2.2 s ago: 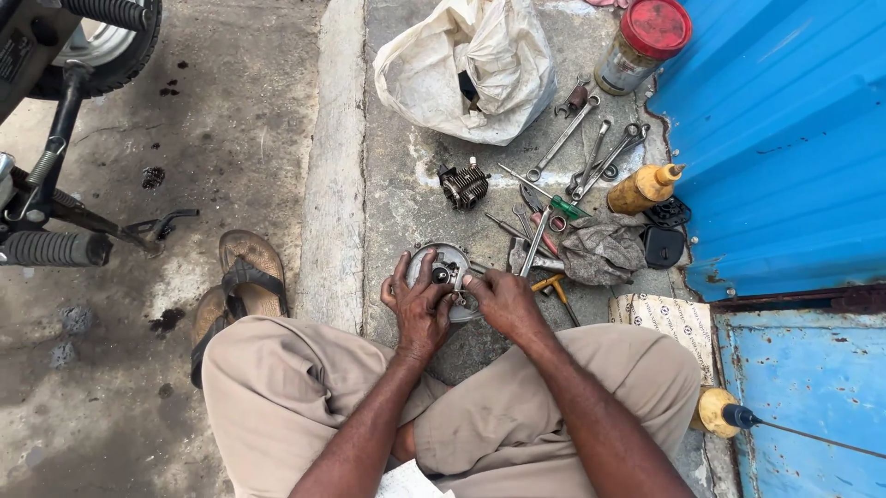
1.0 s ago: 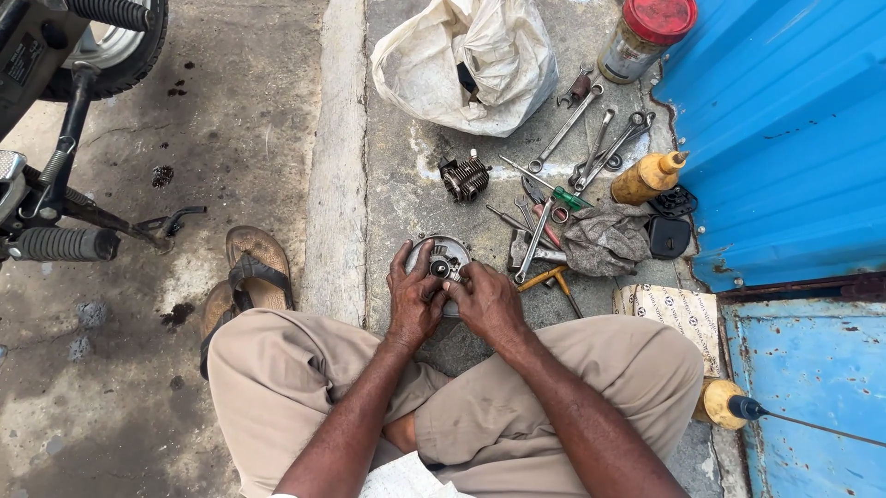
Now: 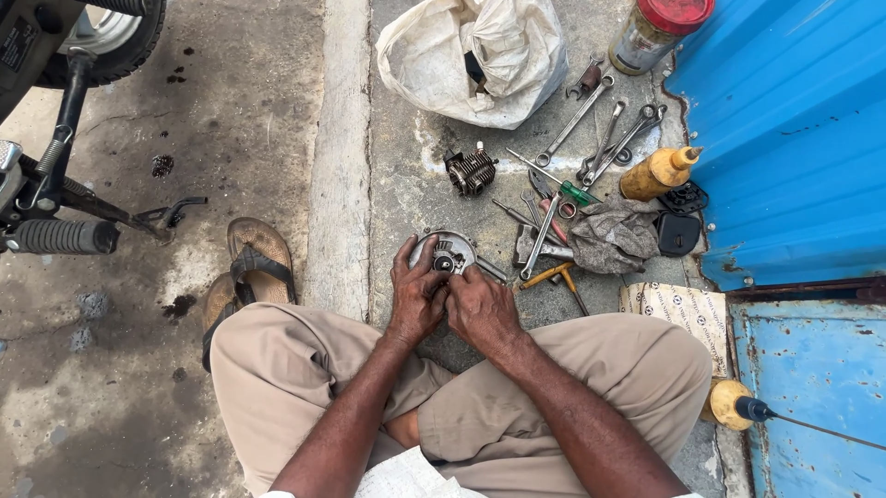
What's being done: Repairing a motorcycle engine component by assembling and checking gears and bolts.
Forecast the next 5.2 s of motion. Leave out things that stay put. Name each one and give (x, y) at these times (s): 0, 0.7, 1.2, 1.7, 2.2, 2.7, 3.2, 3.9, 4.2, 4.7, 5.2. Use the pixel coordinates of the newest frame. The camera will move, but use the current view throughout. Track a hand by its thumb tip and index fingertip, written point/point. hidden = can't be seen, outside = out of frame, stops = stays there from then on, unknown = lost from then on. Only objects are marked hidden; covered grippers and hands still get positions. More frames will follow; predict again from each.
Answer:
round metal engine casing with gear: (444, 268) (445, 269) (445, 270) (447, 274) (448, 276) (448, 277) (450, 279) (448, 282) (444, 283) (444, 284) (451, 290)
left hand: (449, 290)/(450, 279) (448, 292)/(452, 278) (453, 293)/(454, 280) (449, 295)/(455, 280) (455, 293)/(445, 288) (453, 296)/(451, 285) (460, 301)/(456, 287) (432, 296)/(419, 264) (425, 296)/(417, 278) (426, 296)/(425, 280) (430, 306)/(427, 280)
right hand: (454, 295)/(459, 284) (465, 289)/(457, 265) (463, 286)/(454, 271) (460, 296)/(449, 286) (453, 293)/(471, 287) (462, 294)/(465, 269) (472, 290)/(470, 265) (465, 296)/(460, 284) (459, 298)/(455, 287) (463, 298)/(462, 288) (466, 299)/(473, 293)

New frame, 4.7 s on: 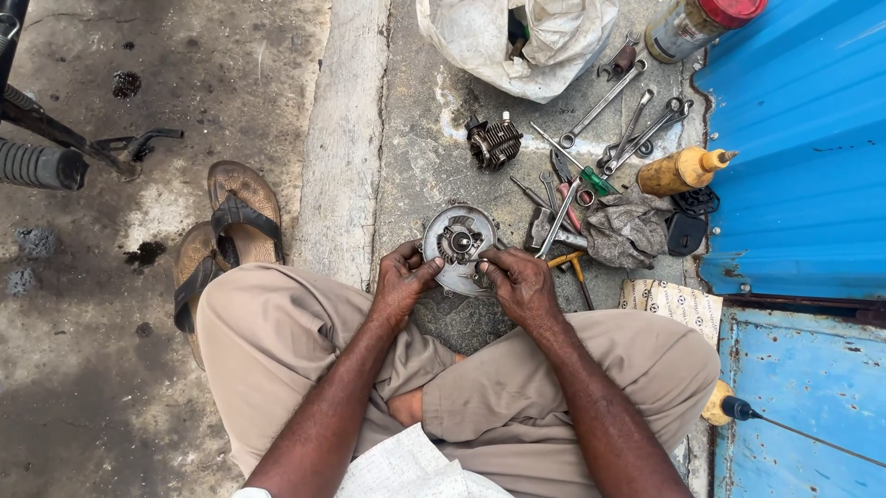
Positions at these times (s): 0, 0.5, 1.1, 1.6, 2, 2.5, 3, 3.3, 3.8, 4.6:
left hand: (439, 260)/(435, 241) (440, 269)/(437, 241) (428, 272)/(415, 238) (440, 272)/(418, 232) (442, 273)/(420, 234) (442, 273)/(439, 272) (455, 264)/(442, 275) (459, 263)/(440, 257) (458, 264)/(446, 266) (457, 264)/(446, 266)
right hand: (484, 268)/(482, 256) (484, 267)/(489, 260) (493, 276)/(495, 266) (491, 273)/(492, 272) (489, 271)/(487, 272) (480, 272)/(482, 278) (475, 277)/(480, 277) (482, 276)/(478, 270) (494, 268)/(475, 293) (483, 279)/(484, 289)

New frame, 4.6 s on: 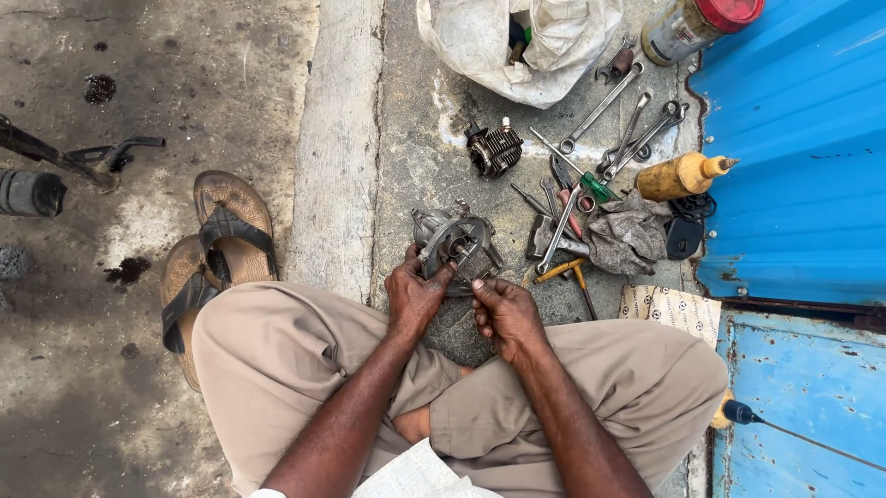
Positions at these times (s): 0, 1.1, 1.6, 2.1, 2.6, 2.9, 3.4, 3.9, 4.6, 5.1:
round metal engine casing with gear: (454, 243) (456, 246) (458, 247) (460, 249) (435, 224) (432, 225) (459, 241) (460, 247) (460, 244) (453, 241)
left hand: (450, 268)/(438, 269) (451, 269)/(438, 272) (455, 269)/(441, 270) (458, 269)/(443, 274) (429, 237)/(428, 235) (424, 234)/(424, 233) (449, 256)/(441, 257) (455, 265)/(447, 262) stops
right hand: (477, 284)/(477, 293) (481, 285)/(471, 292) (473, 298)/(467, 295) (486, 293)/(481, 290) (523, 326)/(497, 293) (512, 322)/(481, 289) (518, 270)/(526, 264) (486, 288)/(484, 281) (487, 286)/(473, 287) (473, 288)/(468, 286)

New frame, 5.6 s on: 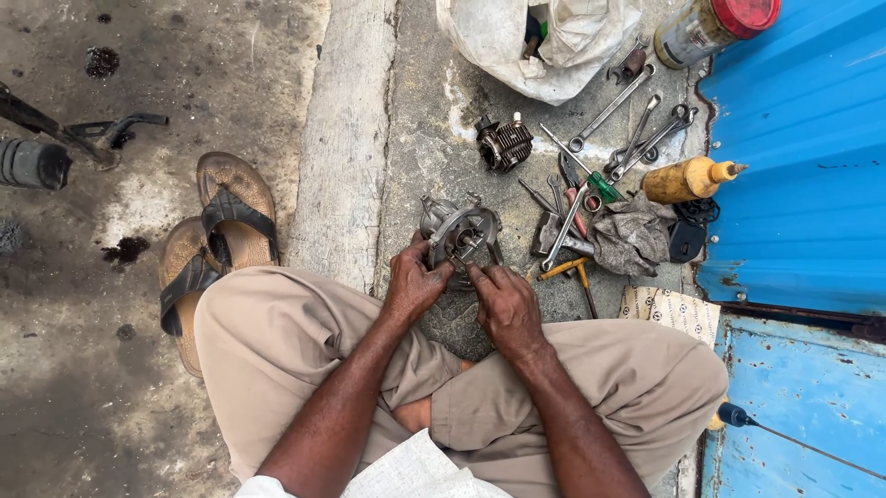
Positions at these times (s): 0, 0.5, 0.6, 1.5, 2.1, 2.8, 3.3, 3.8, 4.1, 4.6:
thin metal pin tool: (464, 264) (485, 287) (482, 270) hidden hidden (502, 243) (491, 226) (487, 234) (490, 239) (491, 241)
right hand: (486, 283)/(472, 262) (502, 266)/(495, 257) (500, 268)/(491, 262) (460, 268)/(459, 252) (465, 263)/(466, 265) (514, 241)/(515, 231) (506, 229)/(506, 223) (499, 238)/(501, 237) (495, 248)/(505, 253) (501, 248)/(507, 256)

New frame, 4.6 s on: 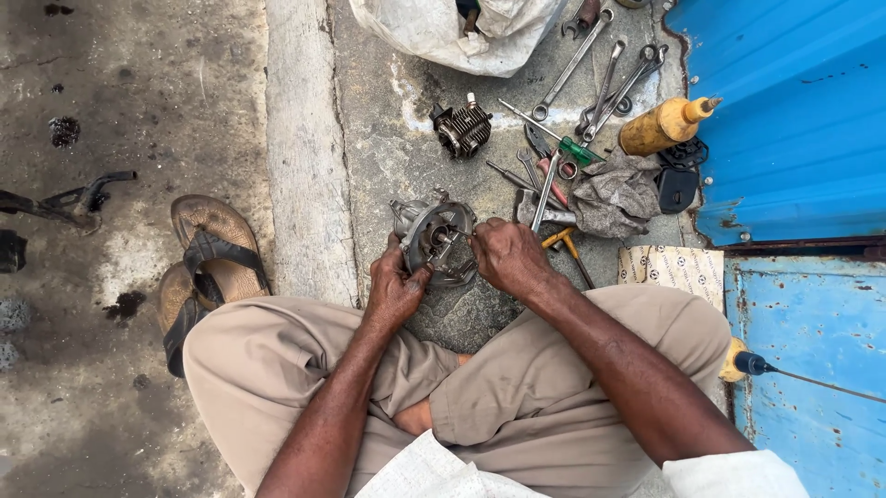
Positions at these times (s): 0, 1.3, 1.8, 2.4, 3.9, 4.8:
left hand: (425, 269)/(418, 250) (422, 277)/(409, 252) (429, 274)/(420, 257) (429, 273)/(410, 240) (432, 272)/(411, 234) (430, 273)/(404, 237)
right hand: (474, 240)/(483, 246) (486, 253)/(485, 243) (476, 245)/(478, 255) (481, 271)/(487, 245) (482, 260)/(488, 253) (479, 268)/(493, 242)

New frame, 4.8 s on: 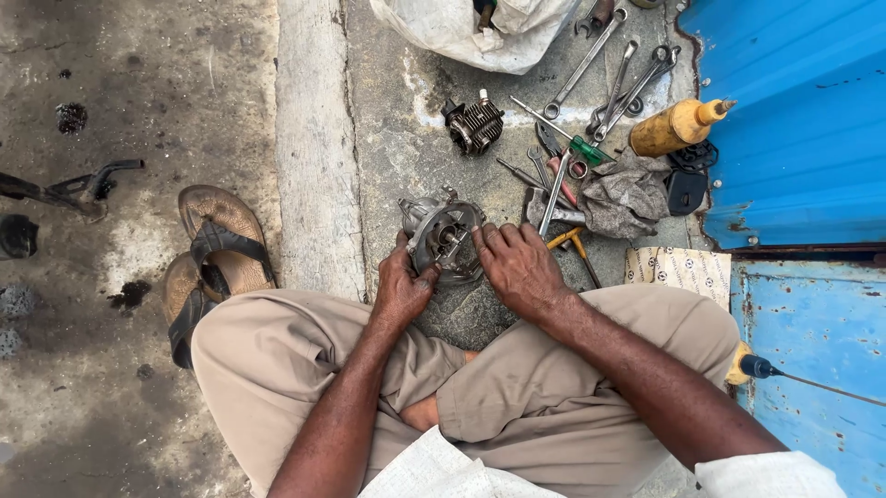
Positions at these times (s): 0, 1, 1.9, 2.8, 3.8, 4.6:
thin metal pin tool: (468, 232) (478, 241) (483, 243) (479, 235) (486, 237) (485, 239)
right hand: (484, 267)/(499, 240) (490, 233)/(479, 256) (496, 249)/(486, 252) (490, 245)/(490, 245) (495, 258)/(494, 239) (501, 254)/(495, 226)

